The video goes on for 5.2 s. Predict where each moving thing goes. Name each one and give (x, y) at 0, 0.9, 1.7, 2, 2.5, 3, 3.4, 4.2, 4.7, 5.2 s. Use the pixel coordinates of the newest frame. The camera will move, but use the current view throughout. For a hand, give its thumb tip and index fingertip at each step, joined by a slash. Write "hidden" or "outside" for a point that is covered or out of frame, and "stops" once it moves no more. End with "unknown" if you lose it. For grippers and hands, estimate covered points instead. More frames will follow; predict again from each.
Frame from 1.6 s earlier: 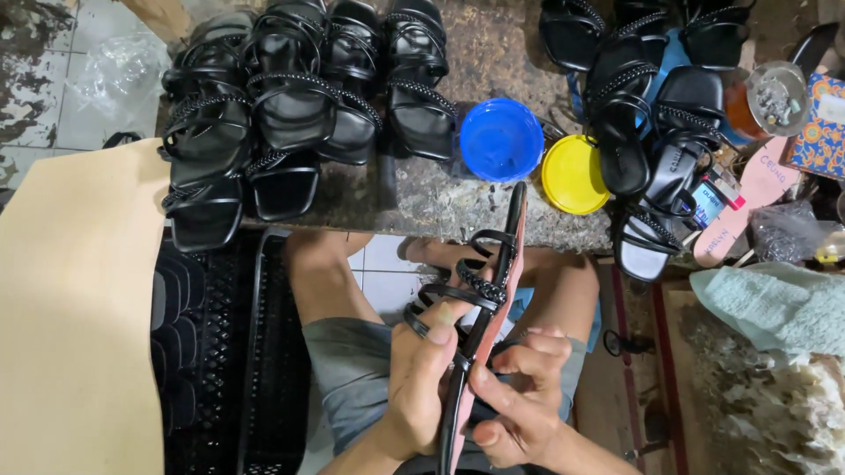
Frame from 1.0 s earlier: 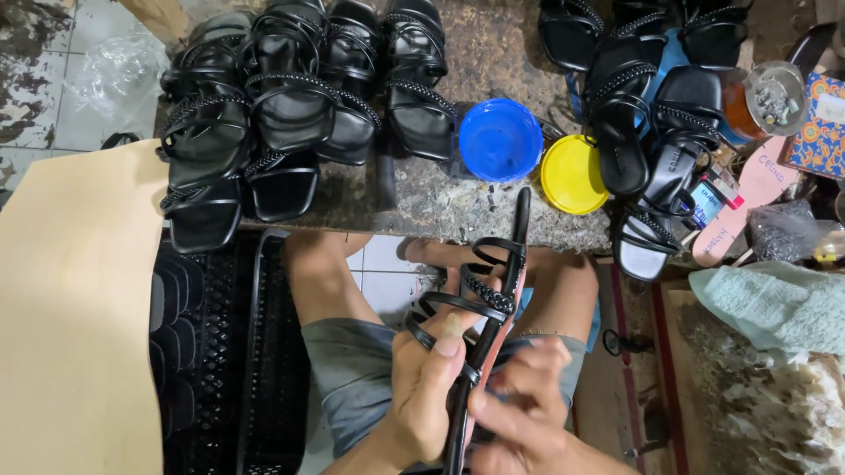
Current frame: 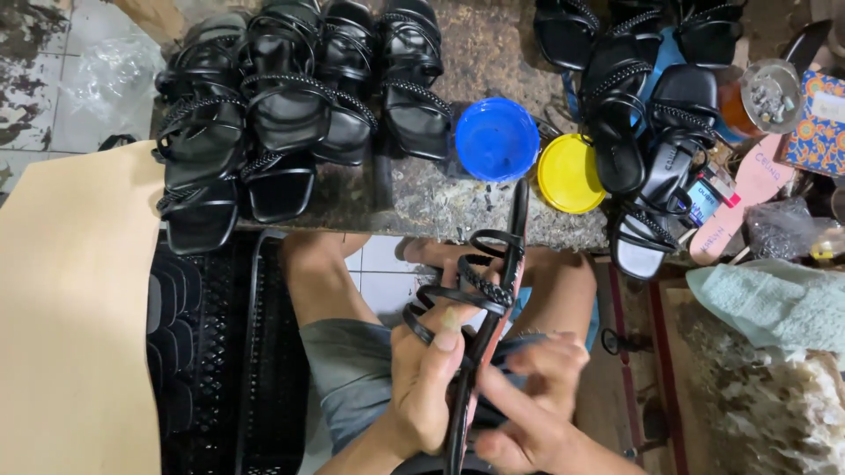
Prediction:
black strappy sandal with pink underside: (485, 327) (436, 294) (459, 285) (458, 294) (468, 298) (472, 306) (478, 313) (479, 311) (459, 323) (435, 304)
left hand: (446, 328)/(499, 310) (386, 284)/(427, 245) (408, 275)/(461, 252) (408, 273)/(460, 256) (422, 277)/(476, 259) (430, 280)/(477, 263) (438, 278)/(484, 267) (444, 274)/(487, 269) (438, 273)/(471, 279) (300, 258)/(369, 247)
right hand: (495, 446)/(493, 376) (498, 190)/(514, 152) (463, 456)/(429, 370) outside/(433, 399) (459, 473)/(446, 380) outside/(443, 411) outside/(440, 386) outside/(433, 382) (472, 382)/(473, 341) (524, 323)/(568, 230)

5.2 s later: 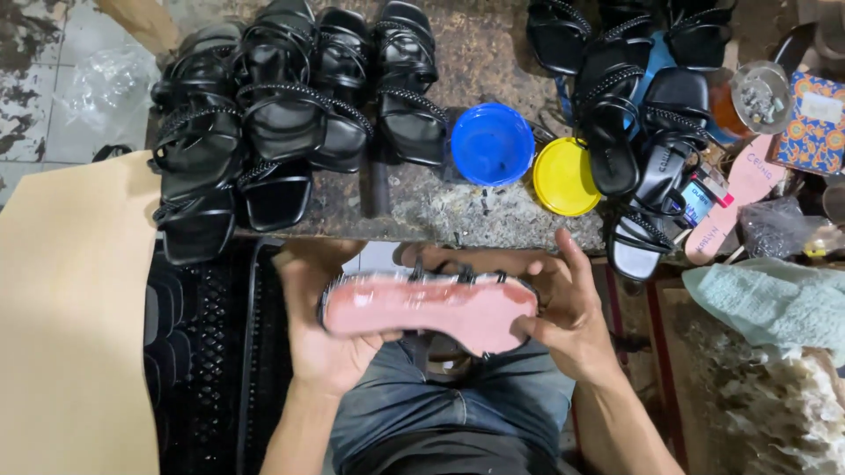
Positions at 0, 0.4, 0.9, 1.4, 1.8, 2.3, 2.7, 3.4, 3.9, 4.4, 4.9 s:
black strappy sandal with pink underside: (429, 309) (422, 298) (455, 327) (475, 358) (474, 369) (484, 383) (486, 389) (490, 387) (485, 390) (479, 390) (438, 378)
left hand: (291, 267)/(361, 253) (411, 295)/(397, 285) (461, 335)/(427, 283) (489, 377)/(465, 325) (493, 387)/(483, 340) (497, 395)/(494, 326) (496, 401)/(503, 323) (494, 404)/(517, 320) (498, 408)/(519, 313) (487, 404)/(516, 309) (413, 335)/(435, 340)
right hand: (519, 325)/(560, 232) (489, 193)/(498, 152) (546, 249)/(508, 216) (503, 439)/(476, 353) (505, 448)/(500, 372) (513, 448)/(483, 373) (528, 458)/(511, 367) (516, 443)/(493, 367) (513, 431)/(495, 359) (510, 421)/(498, 347) (516, 291)/(532, 220)

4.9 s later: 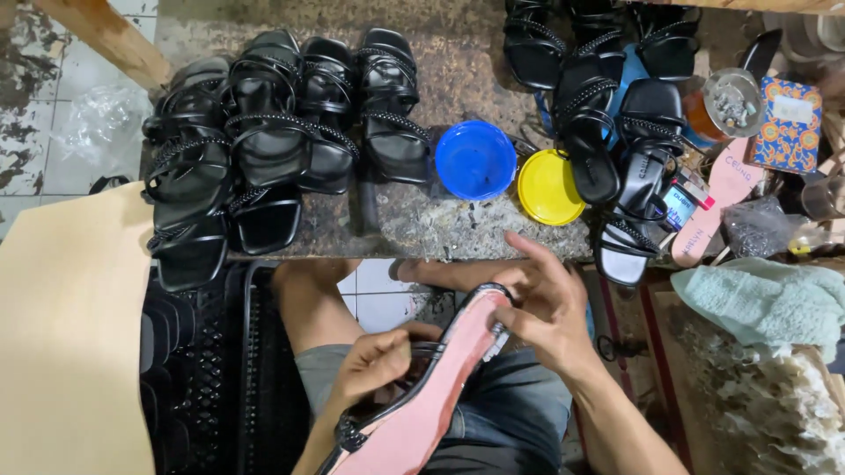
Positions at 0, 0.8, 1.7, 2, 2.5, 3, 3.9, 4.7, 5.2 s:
black strappy sandal with pink underside: (425, 393) (421, 379) (459, 399) (461, 399) (462, 398) (458, 393) (413, 376) (453, 388) (459, 393)
left hand: (401, 352)/(423, 356) (382, 367)/(386, 389) (422, 406)/(424, 417) (429, 404)/(428, 415) (433, 397)/(448, 409) (433, 395)/(434, 419) (385, 353)/(395, 375) (417, 384)/(416, 410) (425, 391)/(424, 415)
right hand: (497, 305)/(508, 235) (537, 293)/(506, 262) (500, 453)/(473, 386) (492, 442)/(477, 376) (485, 431)/(480, 351) (480, 429)/(485, 380) (474, 207)/(484, 175) (489, 434)/(460, 373) (498, 469)/(467, 405)

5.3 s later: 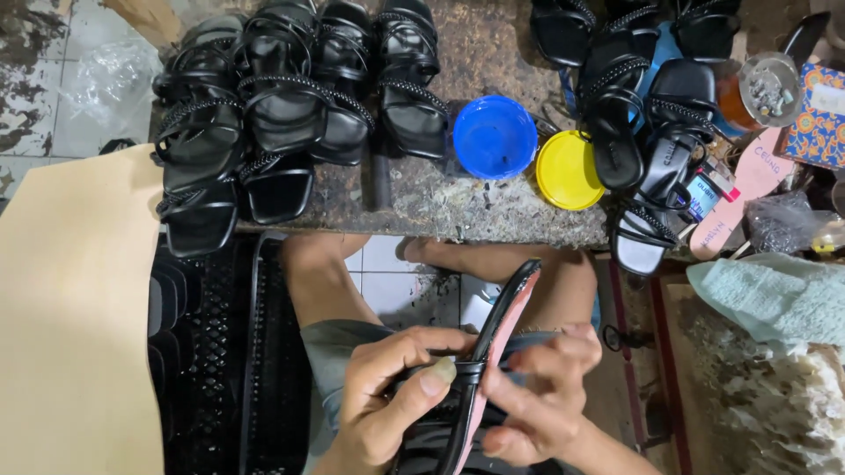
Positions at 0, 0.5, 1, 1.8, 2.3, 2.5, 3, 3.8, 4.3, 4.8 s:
black strappy sandal with pink underside: (477, 372) (461, 373) (401, 336) (467, 334) (487, 354) (484, 354) (482, 346) (487, 342) stops
left hand: (443, 368)/(439, 393) (396, 338)/(419, 319) (388, 324)/(409, 308) (467, 381)/(460, 331) (453, 421)/(469, 365) (451, 427)/(475, 368) (458, 408)/(467, 359) (467, 407)/(471, 350) (450, 400)/(473, 349) (444, 455)/(474, 347)
right hand: (505, 451)/(480, 379) (536, 306)/(562, 211) (493, 204)/(505, 155) (517, 411)/(476, 335) (513, 442)/(490, 359) (509, 432)/(494, 356) (530, 423)/(519, 389) (517, 421)/(487, 351) (515, 420)/(507, 343) (530, 425)/(490, 375)

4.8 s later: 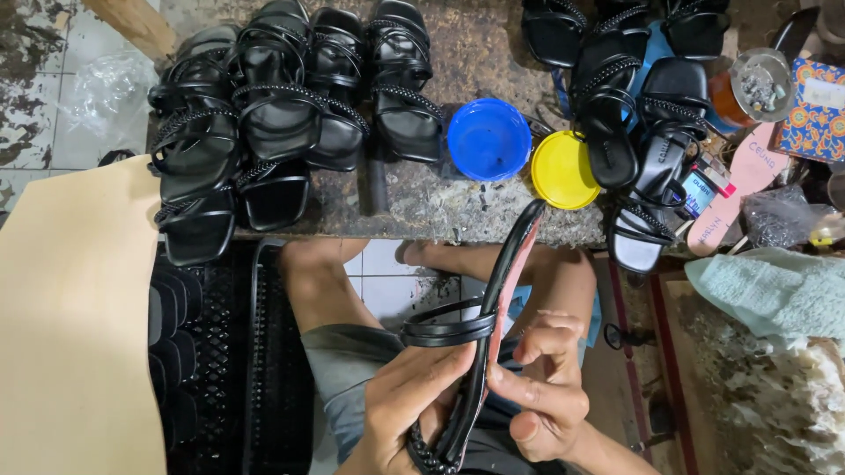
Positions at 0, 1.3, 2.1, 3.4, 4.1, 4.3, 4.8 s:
black strappy sandal with pink underside: (481, 338) (434, 316) (454, 325) (464, 328) (423, 310) (433, 305) (464, 324)
left hand: (440, 455)/(470, 346) (432, 339)/(424, 285) (455, 368)/(444, 301) (463, 373)/(459, 308) (436, 329)/(417, 274) (447, 322)/(429, 268) (471, 355)/(458, 287)
right hand: (529, 423)/(488, 374) (485, 194)/(495, 163) (483, 449)/(454, 392) (487, 449)/(465, 397) (489, 184)/(493, 170) (521, 272)/(488, 253) (496, 445)/(463, 388)

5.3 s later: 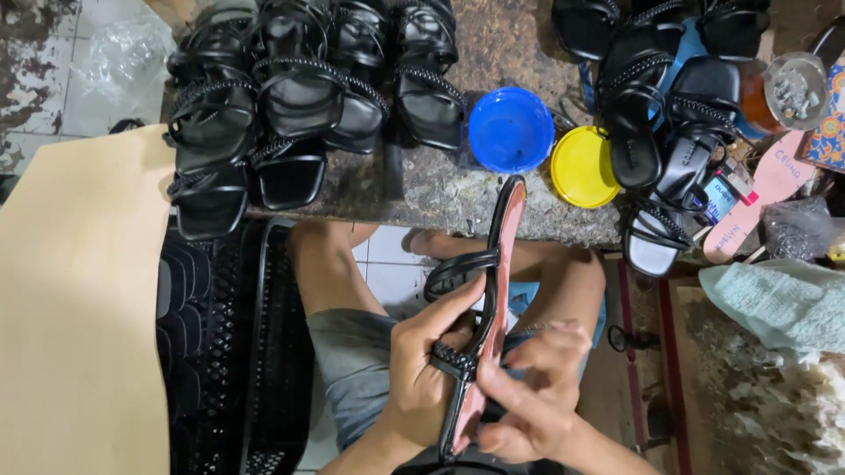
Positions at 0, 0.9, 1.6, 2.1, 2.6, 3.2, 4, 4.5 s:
left hand: (487, 338)/(483, 275) (484, 327)/(480, 278) (493, 322)/(495, 273) (491, 309)/(491, 262) (478, 301)/(489, 267) (472, 295)/(491, 268) (469, 303)/(488, 275) (477, 296)/(487, 277)
right hand: (505, 446)/(486, 373) (492, 459)/(467, 419) (504, 454)/(470, 403) (470, 467)/(467, 386) (456, 464)/(458, 378) (461, 451)/(453, 358) (495, 407)/(485, 339) (455, 448)/(443, 368)

